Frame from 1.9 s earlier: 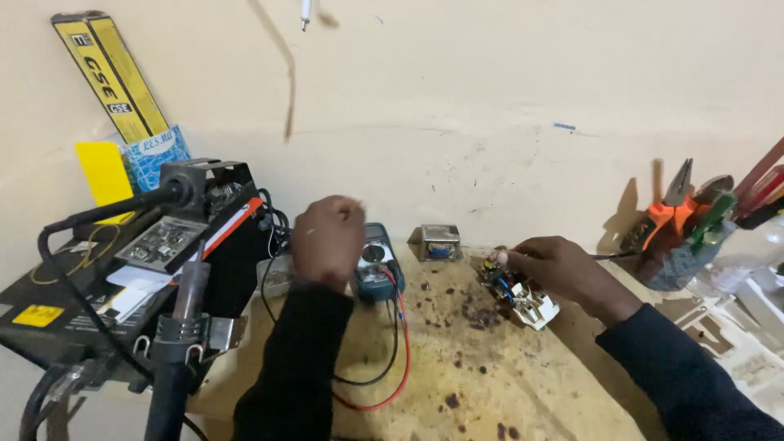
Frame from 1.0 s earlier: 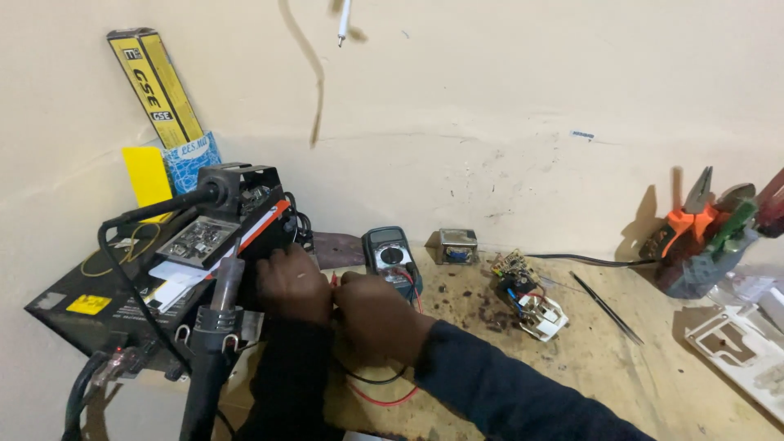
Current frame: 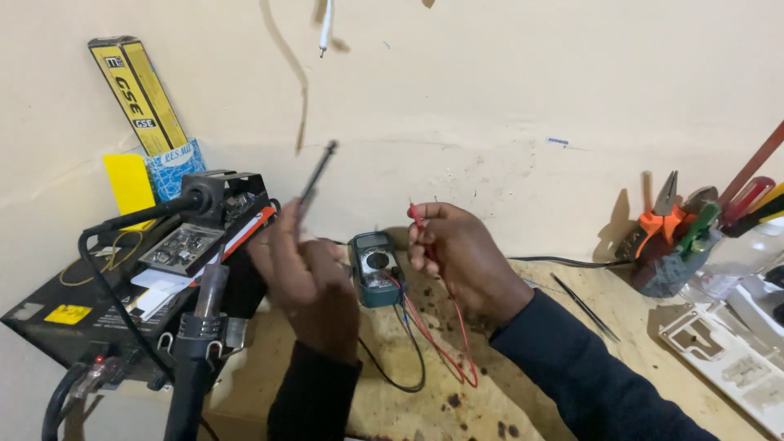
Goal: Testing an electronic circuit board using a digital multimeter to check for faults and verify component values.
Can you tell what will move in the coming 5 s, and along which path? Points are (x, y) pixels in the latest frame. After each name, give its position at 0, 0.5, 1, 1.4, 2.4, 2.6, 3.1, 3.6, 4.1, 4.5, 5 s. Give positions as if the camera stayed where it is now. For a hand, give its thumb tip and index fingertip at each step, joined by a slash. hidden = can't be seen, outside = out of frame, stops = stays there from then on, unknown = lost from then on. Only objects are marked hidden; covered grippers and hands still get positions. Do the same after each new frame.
teal digital multimeter: (376, 268) (389, 263) (394, 258) (401, 238) (386, 250) (386, 258) (393, 258) stops
red test probe with lead: (420, 228) (502, 179) (488, 220) (442, 261) (460, 245) (505, 211) (410, 260) (397, 255) (396, 259) hidden hidden
black test probe with lead: (315, 178) (512, 198) (499, 217) (449, 257) (466, 239) (510, 214) (416, 255) (402, 251) hidden hidden hidden
left hand: (313, 247)/(301, 201) (384, 245)/(365, 254) (414, 254)/(369, 246) (386, 213)/(400, 223) (377, 230)/(384, 234) (409, 256)/(390, 239) (392, 228)/(387, 226) (377, 231)/(384, 229) (387, 220)/(386, 220) (382, 225)/(386, 221) (379, 228)/(381, 222)
right hand: (422, 235)/(409, 214) (495, 175)/(485, 181) (478, 226)/(473, 228) (417, 278)/(427, 254) (449, 256)/(452, 247) (486, 211)/(481, 215) (399, 270)/(411, 259) (393, 267)/(406, 264) (397, 264)/(407, 265) (398, 265)/(385, 258) (404, 264)/(392, 258)

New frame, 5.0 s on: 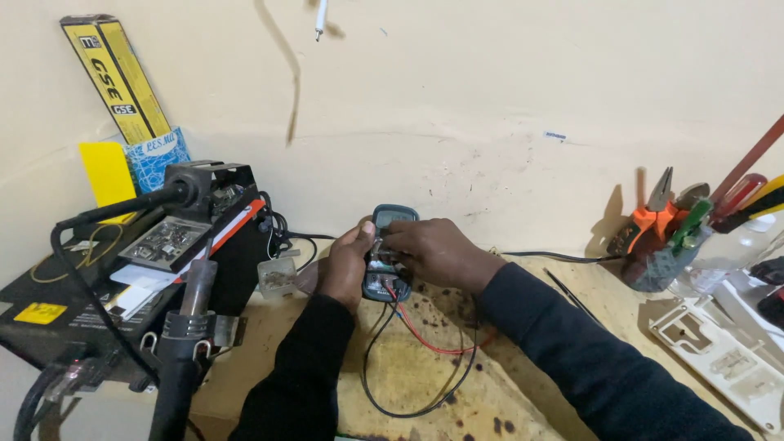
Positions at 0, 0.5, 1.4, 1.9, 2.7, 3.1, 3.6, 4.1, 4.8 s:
teal digital multimeter: (388, 254) (391, 253) (391, 254) (411, 246) stops
red test probe with lead: hidden hidden hidden (464, 234) hidden hidden (441, 294) (465, 259) (426, 214)
black test probe with lead: hidden hidden hidden (471, 225) (485, 248) (543, 231) (541, 228) (543, 229) (551, 232)
circuit board with white socket: (524, 289) (524, 289) (524, 289) (524, 289) (524, 289) (524, 289) (534, 244) (532, 245) (540, 244)
left hand: (374, 220)/(376, 215) (373, 222)/(383, 218) (376, 219)/(377, 218) (469, 208)/(479, 206) (481, 230)/(477, 226) (473, 239)/(479, 252) (475, 242)/(475, 232) (468, 262)/(483, 233) (427, 208)/(444, 203)
right hand: (398, 258)/(387, 252) (397, 260)/(371, 253) (404, 234)/(396, 228) (450, 249)/(456, 213) (468, 254)/(459, 252) (523, 241)/(531, 240) (518, 241)/(519, 240) (526, 238)/(526, 239) (531, 238)/(529, 237)

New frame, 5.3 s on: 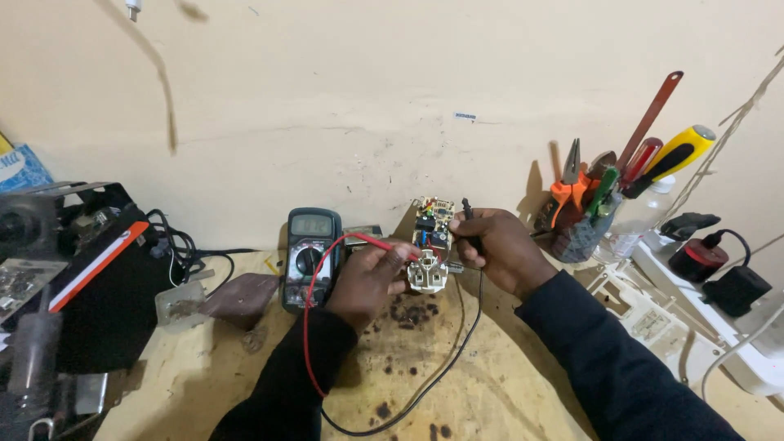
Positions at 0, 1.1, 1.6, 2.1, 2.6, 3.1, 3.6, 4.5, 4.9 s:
black test probe with lead: (470, 223) (485, 206) (492, 189) (476, 206) (474, 207) (471, 211) (469, 214) (480, 214) (477, 216)
left hand: (406, 245)/(418, 249) (406, 258)/(411, 262) (401, 257)/(405, 257) (410, 254)/(411, 254) stops
right hand: (453, 227)/(452, 227) (477, 199)/(474, 175) (496, 174)/(468, 184) (476, 193)/(453, 205) (478, 193)/(454, 208) (473, 195)/(453, 210) (470, 198)/(452, 212) (446, 212)/(452, 212) (443, 220)/(445, 219)

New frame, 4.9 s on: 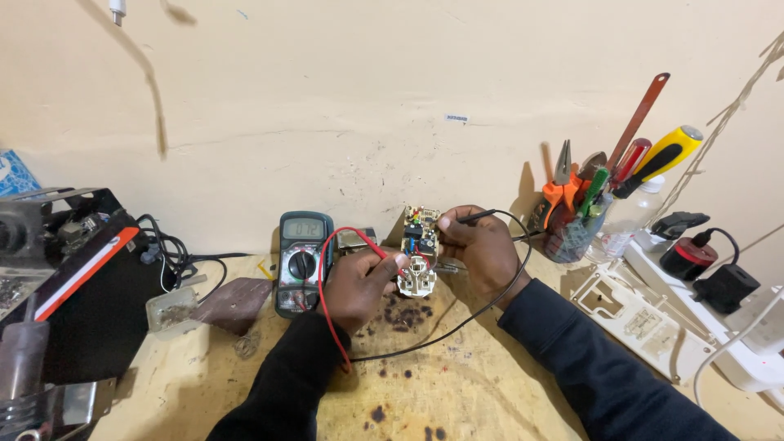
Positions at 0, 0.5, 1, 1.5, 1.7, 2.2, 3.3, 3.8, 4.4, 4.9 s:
right hand: (437, 221)/(439, 221) (438, 223)/(442, 221) (434, 217)/(438, 220) (445, 214)/(446, 222) (447, 215)/(445, 224) (438, 216)/(447, 222) (440, 229)/(445, 237) (444, 228)/(443, 242) (437, 229)/(436, 246) (436, 226)/(435, 244)

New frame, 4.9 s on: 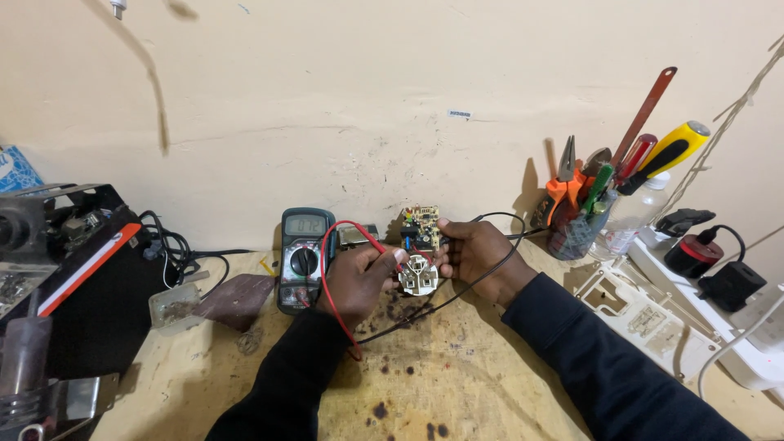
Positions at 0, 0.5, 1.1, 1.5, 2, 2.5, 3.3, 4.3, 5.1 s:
right hand: (438, 223)/(437, 241) (438, 224)/(434, 240) (444, 219)/(442, 224) stops

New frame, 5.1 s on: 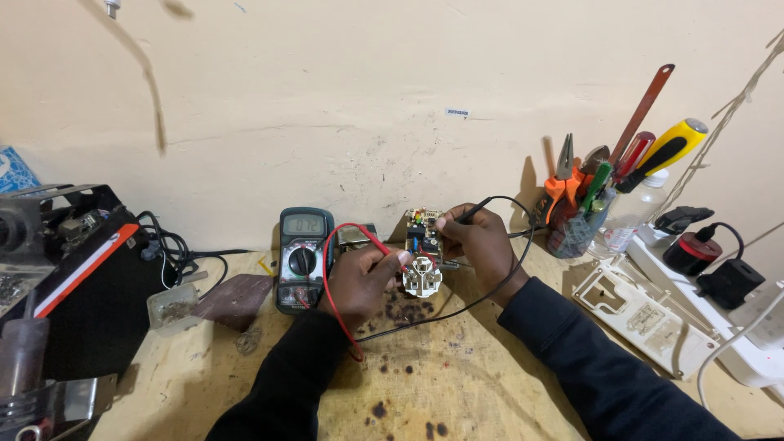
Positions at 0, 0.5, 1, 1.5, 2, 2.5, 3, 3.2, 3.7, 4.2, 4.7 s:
red test probe with lead: (379, 245) (377, 245) (378, 245) (378, 246) (380, 246) (380, 244) (377, 243) (376, 241) (376, 242) (375, 241) (362, 229)
black test probe with lead: (468, 214) (461, 208) (447, 219) (446, 218) (440, 221) (456, 209) (463, 205) (455, 224) (455, 238) stops
left hand: (403, 251)/(408, 252) (401, 252)/(407, 252) (401, 252)/(406, 253) (400, 255)/(403, 257) (400, 257)/(407, 261) (401, 258)/(407, 261) (399, 249)/(405, 249) (402, 247)/(405, 248) (401, 247)/(405, 249) (401, 247)/(402, 254) (387, 232)/(394, 240)
right hand: (435, 222)/(440, 225) (438, 205)/(435, 212) (418, 222)/(418, 229) (422, 217)/(420, 228) (417, 220)/(417, 232) (437, 204)/(428, 224) (443, 208)/(443, 217) (430, 245)/(434, 240) (424, 265)/(428, 256) (428, 256)/(433, 251) (428, 257)/(434, 250)

